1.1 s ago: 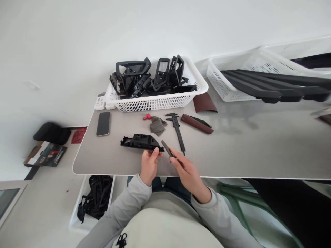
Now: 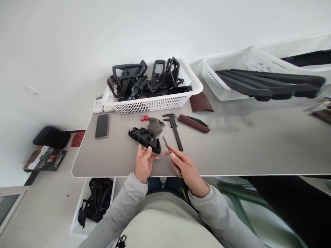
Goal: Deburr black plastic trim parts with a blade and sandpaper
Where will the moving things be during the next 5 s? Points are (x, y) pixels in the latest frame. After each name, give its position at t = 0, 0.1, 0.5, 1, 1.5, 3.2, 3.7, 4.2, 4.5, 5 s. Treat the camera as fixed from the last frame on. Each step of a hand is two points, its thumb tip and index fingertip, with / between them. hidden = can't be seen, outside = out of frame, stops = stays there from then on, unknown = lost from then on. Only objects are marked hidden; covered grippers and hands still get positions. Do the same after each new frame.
black plastic trim part: (145, 140) (145, 140) (144, 139) (144, 139) (145, 137) (147, 143) (147, 144) (146, 144) (146, 144) (153, 145)
metal file with yellow and black handle: (177, 169) (175, 170) (170, 170) (172, 167) (179, 173) (179, 173) (184, 173) (183, 171) (183, 171) (172, 167)
left hand: (152, 146)/(148, 143) (153, 147)/(148, 141) (151, 148)/(143, 140) (156, 152)/(142, 141) (152, 151)/(143, 142) (148, 150)/(142, 152) unknown
right hand: (170, 153)/(163, 145) (166, 152)/(159, 145) (161, 152)/(154, 150) (162, 156)/(156, 146) (165, 162)/(158, 153) (167, 164)/(159, 155) (170, 163)/(162, 154) (167, 159)/(160, 151) (167, 159)/(161, 152) (160, 153)/(165, 159)

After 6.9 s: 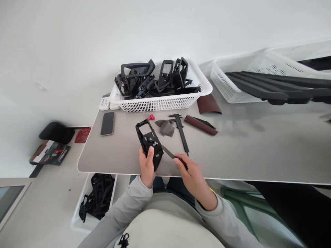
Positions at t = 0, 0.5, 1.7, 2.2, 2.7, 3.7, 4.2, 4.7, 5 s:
black plastic trim part: (149, 143) (151, 144) (151, 144) (161, 147) (148, 140) (150, 137) (164, 130) (169, 130) (158, 139)
metal file with yellow and black handle: (190, 171) (190, 172) (194, 169) (183, 172) (202, 149) (201, 134) stops
left hand: (150, 146)/(150, 145) (153, 147)/(151, 145) (159, 150)/(152, 146) (158, 151)/(158, 146) (144, 142)/(142, 137) (150, 141)/(145, 134) (144, 132)/(147, 129) (145, 119)/(153, 122) (149, 121)/(151, 122)
right hand: (174, 158)/(170, 158) (173, 161)/(169, 157) (179, 153)/(176, 153) (173, 149)/(168, 147) (184, 136)/(182, 139) (182, 125)/(182, 121) (168, 137)/(165, 138) (168, 138)/(164, 138) (180, 126)/(174, 121)

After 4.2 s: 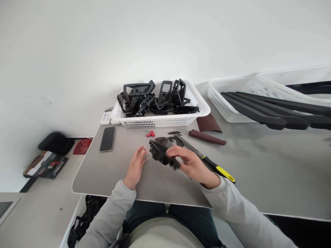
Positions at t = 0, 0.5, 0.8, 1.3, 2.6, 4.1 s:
black plastic trim part: (164, 152) (169, 150) (159, 159) (152, 171) (142, 180) (145, 178)
folded maroon sandpaper strip: (207, 138) (207, 138) (207, 138) (186, 141) (170, 151) (172, 150)
left hand: (144, 151)/(147, 148) (146, 138)/(153, 141) (149, 139)/(151, 140) (156, 146)/(153, 153) (160, 162)/(158, 164) (161, 156)/(155, 163)
right hand: (168, 160)/(165, 161) (168, 160)/(164, 159) (180, 146)/(175, 140) (185, 139)/(187, 136) (165, 159)/(164, 161) (167, 158)/(164, 159)

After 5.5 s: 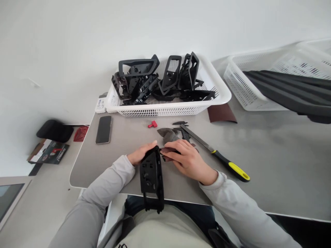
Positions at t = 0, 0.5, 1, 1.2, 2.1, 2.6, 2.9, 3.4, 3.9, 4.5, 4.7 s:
black plastic trim part: (152, 178) (149, 181) (151, 177) (153, 173) (158, 172) (157, 170) (157, 173) (156, 170) (156, 172) (157, 170) (160, 167)
folded maroon sandpaper strip: (177, 156) (176, 156) (179, 150) (180, 149) (174, 161) (176, 158) (177, 164) (175, 163) (177, 165) (179, 157) (179, 156)
left hand: (158, 142)/(159, 155) (160, 142)/(159, 156) (163, 147)/(156, 155) (162, 147)/(153, 151) (156, 137)/(155, 147) (155, 135)/(155, 146) (157, 137)/(154, 148) (155, 135)/(152, 146) (156, 137)/(152, 147) (156, 142)/(156, 145) (157, 144)/(160, 141)
right hand: (171, 154)/(160, 155) (171, 153)/(160, 153) (174, 147)/(163, 144) (174, 146)/(165, 141) (164, 149)/(160, 150) (165, 148)/(161, 147) (163, 153)/(161, 156) (164, 151)/(160, 153) (164, 153)/(161, 156) (169, 143)/(167, 146) (171, 142)/(168, 144)

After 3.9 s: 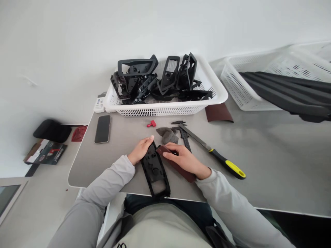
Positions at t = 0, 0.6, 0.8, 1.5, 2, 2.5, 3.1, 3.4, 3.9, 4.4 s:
black plastic trim part: (155, 170) (156, 168) (159, 165) (152, 167) (149, 167) (150, 168) (149, 170) stops
folded maroon sandpaper strip: (176, 163) (177, 156) (178, 154) (184, 152) (183, 152) (181, 148) (182, 147) (180, 146) (170, 153) (170, 154)
left hand: (155, 136)/(151, 146) (156, 141)/(155, 144) (156, 143)/(159, 140) (161, 149)/(165, 147) (161, 149)/(164, 148) (159, 148)/(161, 148) (160, 152)/(161, 150) (159, 150)/(161, 150) (152, 155)/(162, 152) (153, 155)/(163, 153)
right hand: (162, 152)/(160, 155) (168, 142)/(166, 145) (170, 141)/(167, 143) (175, 146)/(169, 143) (176, 150)/(166, 154) (174, 147)/(167, 147) (174, 140)/(170, 138) (172, 143)/(166, 140) (171, 153)/(161, 157) (170, 154)/(159, 158)

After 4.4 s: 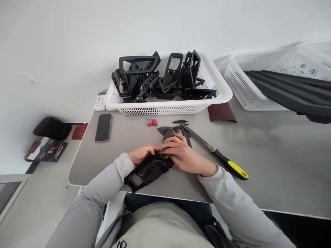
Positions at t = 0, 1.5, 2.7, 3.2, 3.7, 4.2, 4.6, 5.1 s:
black plastic trim part: (148, 171) (153, 171) (155, 172) (153, 166) (156, 152) (159, 151) (162, 155) (160, 148)
folded maroon sandpaper strip: (172, 154) (175, 147) (174, 149) (189, 140) (176, 147) (176, 143) (176, 144) (175, 139)
left hand: (154, 155)/(164, 152) (161, 157)/(168, 150) (163, 162)/(170, 151) (160, 147)/(161, 145) (153, 135)/(156, 132) (153, 133)/(155, 141) (156, 136)/(156, 141) (158, 140)/(158, 132)
right hand: (172, 153)/(160, 157) (174, 148)/(166, 149) (173, 151)/(167, 156) (181, 135)/(176, 131) (173, 134)/(172, 134) (176, 132)/(173, 129) (174, 132)/(172, 130) (174, 128)/(172, 127)

